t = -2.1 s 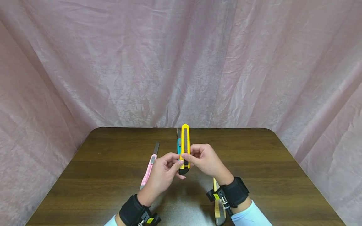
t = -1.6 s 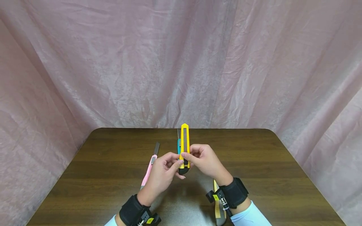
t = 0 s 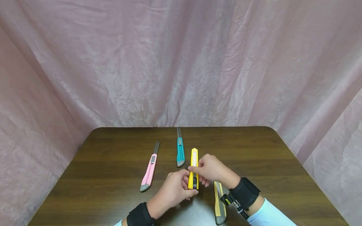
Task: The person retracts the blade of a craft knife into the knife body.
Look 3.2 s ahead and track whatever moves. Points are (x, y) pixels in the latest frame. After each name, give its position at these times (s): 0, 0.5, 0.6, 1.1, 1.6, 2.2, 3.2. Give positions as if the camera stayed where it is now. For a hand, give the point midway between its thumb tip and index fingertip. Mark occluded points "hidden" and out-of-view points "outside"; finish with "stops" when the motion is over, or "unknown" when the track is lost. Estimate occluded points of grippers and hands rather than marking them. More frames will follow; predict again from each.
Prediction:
bright yellow craft knife with black end cap: (194, 169) (198, 190) (199, 192) stops
left hand: (194, 184) (199, 205) (199, 207) (199, 210) (199, 211) (192, 191) (181, 155)
right hand: (192, 172) (197, 190) (198, 190) (197, 192) (197, 191) (199, 180) (192, 151)

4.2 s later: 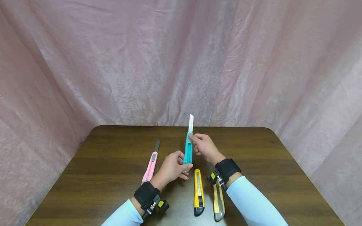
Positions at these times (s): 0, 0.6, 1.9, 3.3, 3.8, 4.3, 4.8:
teal craft knife: (188, 151) (190, 159) (192, 161) stops
left hand: (187, 163) (189, 170) (191, 173) stops
right hand: (188, 138) (187, 143) (191, 145) (190, 146) stops

